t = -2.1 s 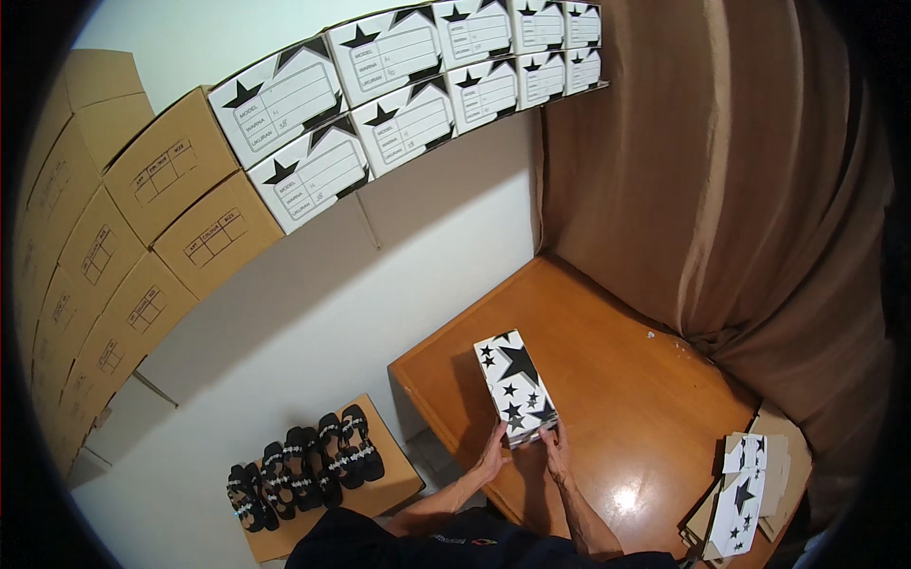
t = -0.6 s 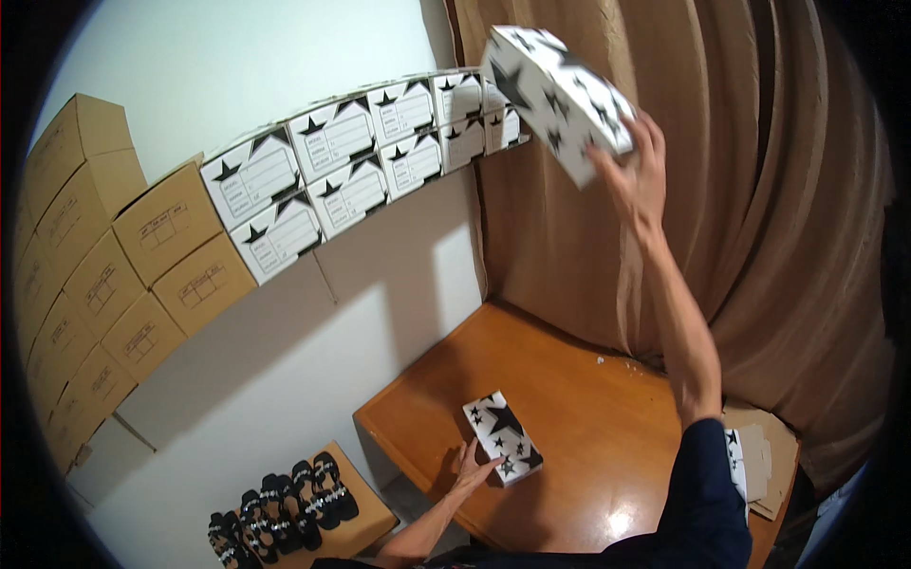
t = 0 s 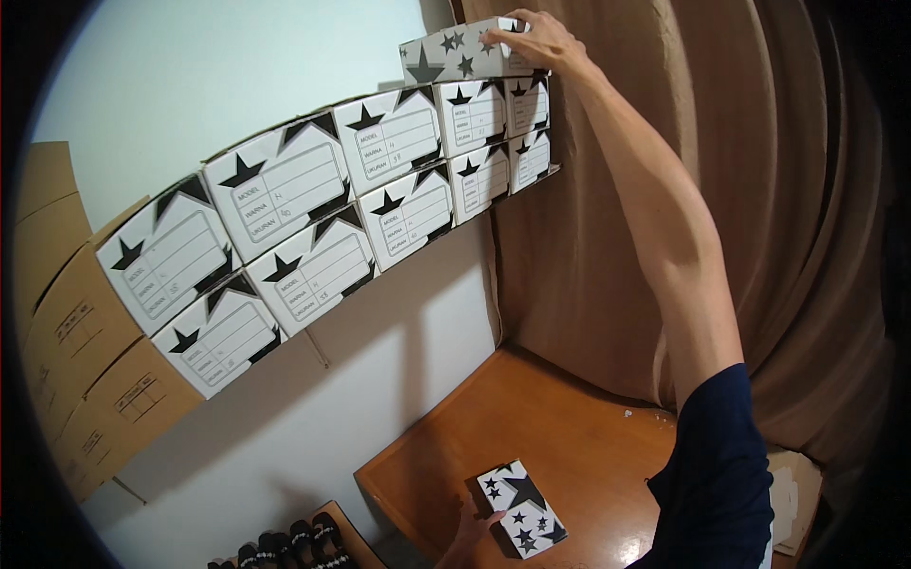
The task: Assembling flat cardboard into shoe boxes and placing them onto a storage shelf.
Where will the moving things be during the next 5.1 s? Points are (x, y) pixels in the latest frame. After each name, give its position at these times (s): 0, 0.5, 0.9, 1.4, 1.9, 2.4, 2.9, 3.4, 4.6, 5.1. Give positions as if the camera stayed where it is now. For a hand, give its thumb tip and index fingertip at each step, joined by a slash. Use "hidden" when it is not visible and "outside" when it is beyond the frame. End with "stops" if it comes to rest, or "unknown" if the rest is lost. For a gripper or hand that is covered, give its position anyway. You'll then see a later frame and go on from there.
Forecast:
white shoe box with black stars: (467, 53) (496, 51) (524, 51) stops
white shoe box with black stars: (521, 509) (521, 509) (513, 516) (528, 509) (587, 62) (408, 60) (412, 60) (415, 59) hidden hidden
fold-up star-patterned shoe box: (756, 527) (756, 527) (756, 527) (756, 527) (756, 527) (756, 527) (756, 527) (756, 527) (756, 537) (718, 536)
left hand: (508, 511)/(487, 491) (509, 502)/(486, 481) (501, 491)/(485, 473) (499, 482)/(481, 465) (492, 303)/(491, 226) (353, 176)/(345, 107) (346, 187)/(337, 111) (348, 185)/(341, 106) (608, 506)/(617, 457) (594, 547)/(584, 516)
right hand: (485, 44)/(514, 12) (564, 124)/(587, 96) (501, 568)/(522, 536) (533, 559)/(555, 530) (627, 165)/(667, 105) (409, 50)/(454, 20) (413, 41)/(474, 12) (450, 53)/(499, 48) (706, 555)/(746, 533) (691, 567)/(695, 558)

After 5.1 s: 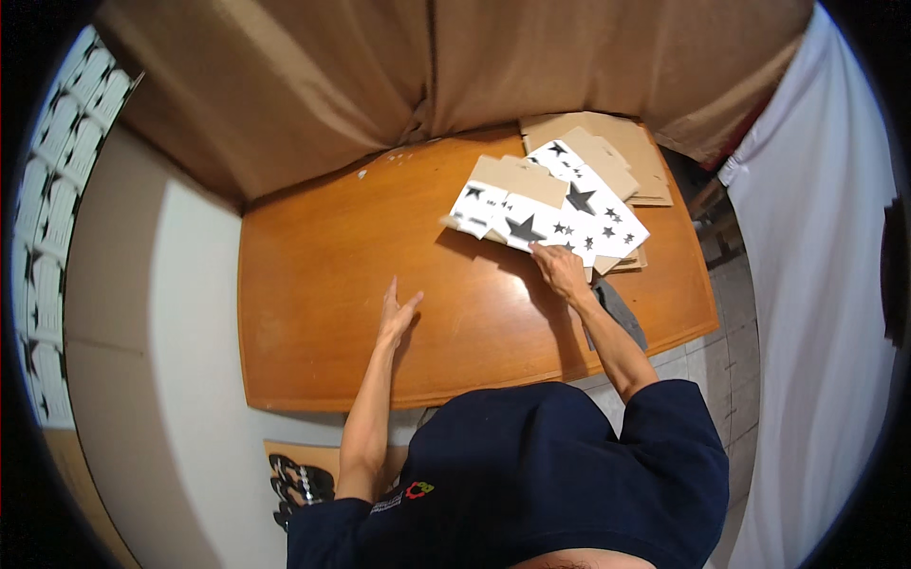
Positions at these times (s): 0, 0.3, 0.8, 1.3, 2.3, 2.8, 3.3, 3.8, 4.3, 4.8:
fold-up star-patterned shoe box: (520, 213) (431, 299) (409, 322) (398, 326) (420, 321) (419, 322) (414, 326) (415, 325) (394, 302) (406, 305)
left hand: (422, 294)/(396, 275) (377, 320)/(379, 316) (410, 362)/(381, 339) (392, 305)/(379, 292) (414, 325)/(384, 308) (412, 314)/(393, 305) (403, 312)/(390, 297) (417, 313)/(381, 295) (344, 307)/(369, 300) (384, 324)/(383, 317)
right hand: (539, 258)/(535, 247) (474, 320)/(474, 313) (422, 263)/(429, 257) (441, 280)/(441, 245) (493, 291)/(507, 255) (475, 293)/(487, 272) (475, 287)/(480, 258) (468, 288)/(481, 252) (513, 236)/(489, 248) (487, 277)/(484, 271)

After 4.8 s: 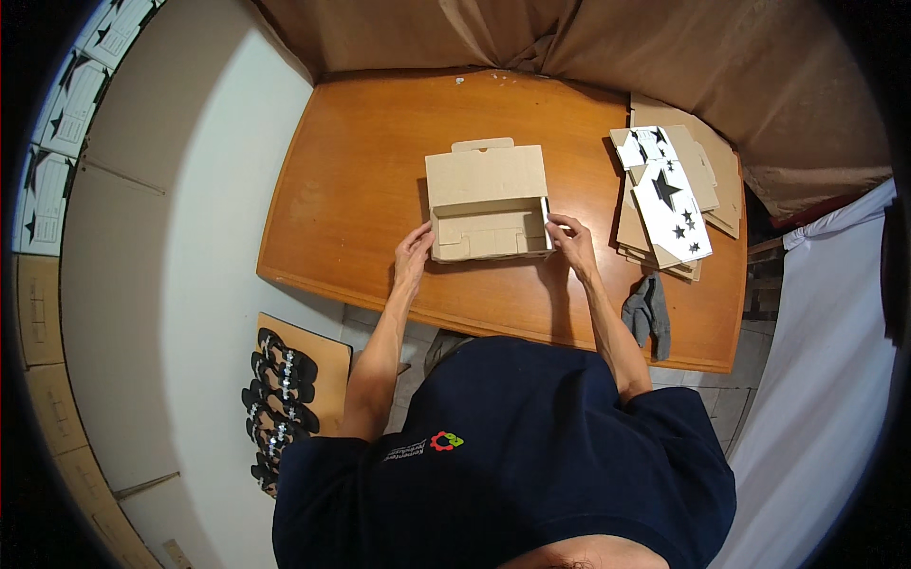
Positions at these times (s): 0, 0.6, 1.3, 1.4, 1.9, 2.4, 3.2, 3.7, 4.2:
fold-up star-patterned shoe box: (488, 213) (487, 219) (489, 216) (487, 215) (490, 231) stops
left hand: (431, 233)/(431, 226) (443, 265)/(437, 240) (442, 248)/(431, 237) (440, 248)/(429, 236) (441, 250)/(433, 238) (475, 268)/(464, 229) (466, 259)/(462, 229) (468, 271)/(465, 242) (481, 267)/(482, 260)
right hand: (551, 224)/(548, 217) (541, 247)/(547, 222) (545, 237)/(549, 222) (545, 222)/(549, 205) (557, 208)/(544, 208) (515, 266)/(515, 230) (519, 255)/(509, 231) (515, 266)/(514, 240) (504, 267)/(501, 258)

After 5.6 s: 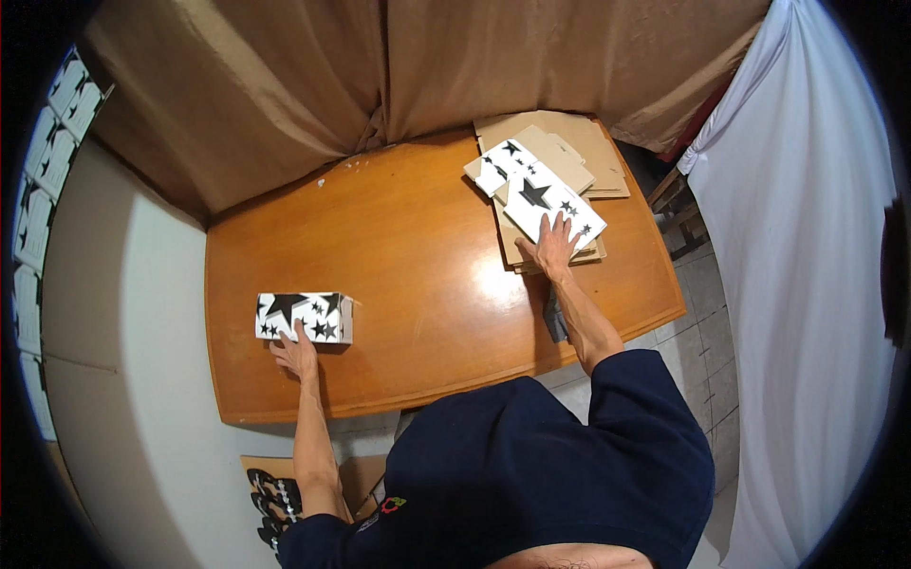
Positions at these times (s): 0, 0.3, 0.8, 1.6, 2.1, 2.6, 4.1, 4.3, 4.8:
fold-up star-patterned shoe box: (305, 317) (301, 316) (267, 324) stops
fold-up star-patterned shoe box: (538, 195) (539, 196) (413, 254) (414, 301) (403, 301) (408, 305) (405, 317) stops
left hand: (301, 324)/(285, 328) (339, 322)/(309, 310) (322, 312)/(303, 302) (369, 318)/(366, 317) (351, 312)/(356, 318) (389, 330)/(370, 323) (382, 323)/(357, 308) (387, 324)/(347, 307) (385, 320)/(348, 309)
right hand: (521, 241)/(547, 216) (527, 235)/(541, 216) (466, 264)/(464, 258) (411, 243)/(419, 227) (437, 301)/(440, 279) (441, 297)/(445, 264) (433, 294)/(446, 269) (429, 302)/(446, 273) (434, 302)/(450, 271)

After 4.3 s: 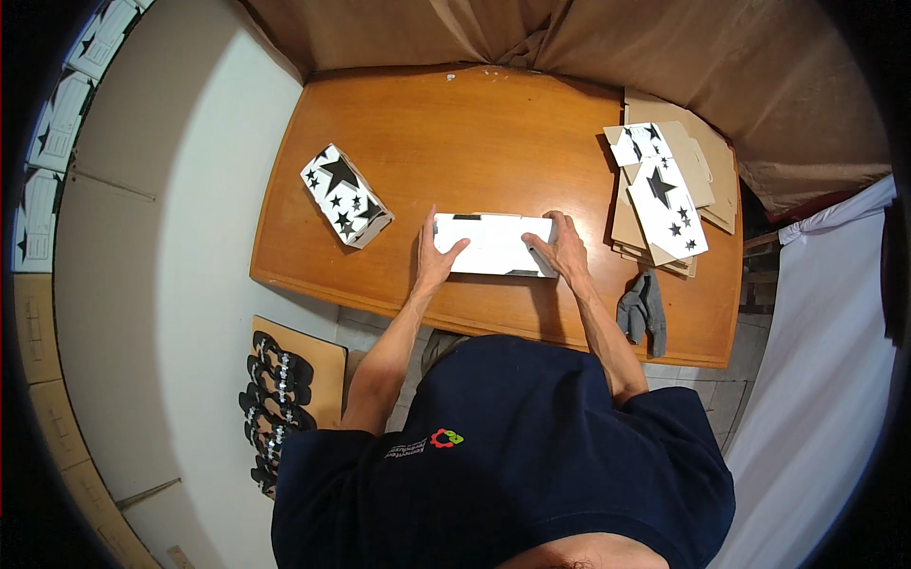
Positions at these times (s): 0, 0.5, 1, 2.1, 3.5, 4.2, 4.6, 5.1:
fold-up star-patterned shoe box: (494, 245) (498, 245) (494, 207) (491, 207) (494, 219) stops
left hand: (470, 242)/(435, 208) (470, 237)/(434, 211) (405, 213)/(421, 213) (453, 257)/(441, 239) (446, 245)/(430, 216) (472, 248)/(456, 221) (471, 252)/(460, 226) (483, 255)/(483, 235)
right hand: (523, 238)/(548, 217) (526, 240)/(551, 217) (602, 204)/(570, 207) (542, 251)/(553, 231) (555, 212)/(550, 199) (526, 243)/(520, 218) (524, 247)/(521, 223) (512, 251)/(512, 234)

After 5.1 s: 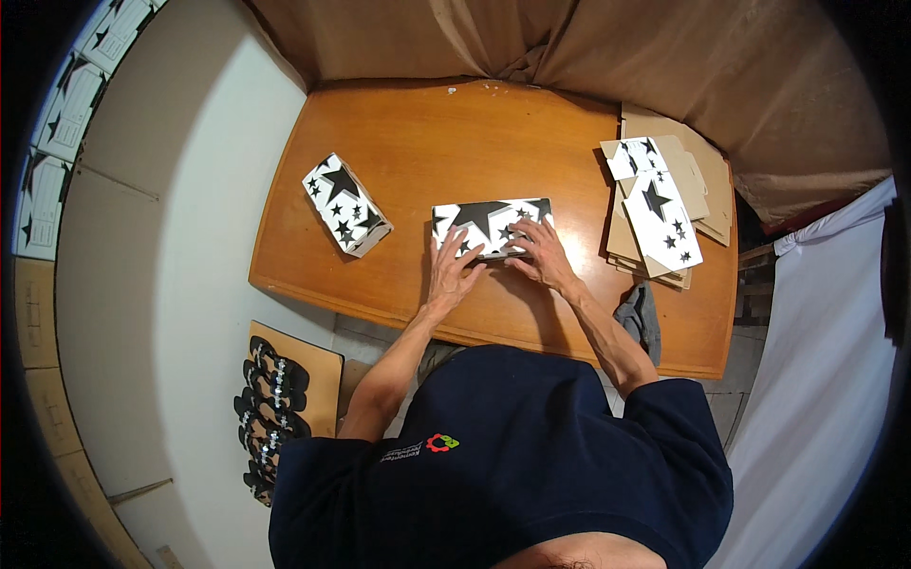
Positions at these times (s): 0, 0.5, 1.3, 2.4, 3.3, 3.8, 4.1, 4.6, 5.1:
fold-up star-patterned shoe box: (347, 205) (347, 205) (347, 205) (347, 205) (347, 205) (347, 205) (329, 199) (321, 209) (271, 243)
fold-up star-patterned shoe box: (491, 228) (492, 229) (491, 229) (498, 208) (325, 185) (325, 194) (375, 157) hidden hidden
left hand: (480, 266)/(481, 247) (484, 268)/(485, 262) (482, 269)/(485, 264) (473, 246)/(453, 232) (332, 225)/(336, 226) (337, 244)/(341, 239) (386, 232)/(342, 224) (390, 226)/(363, 214) (294, 305)/(293, 290)
right hand: (509, 262)/(509, 246) (516, 267)/(502, 259) (511, 269)/(503, 262) (509, 244)/(516, 238) (365, 207)/(381, 189) (351, 247)/(355, 202) (381, 214)/(397, 178) unknown

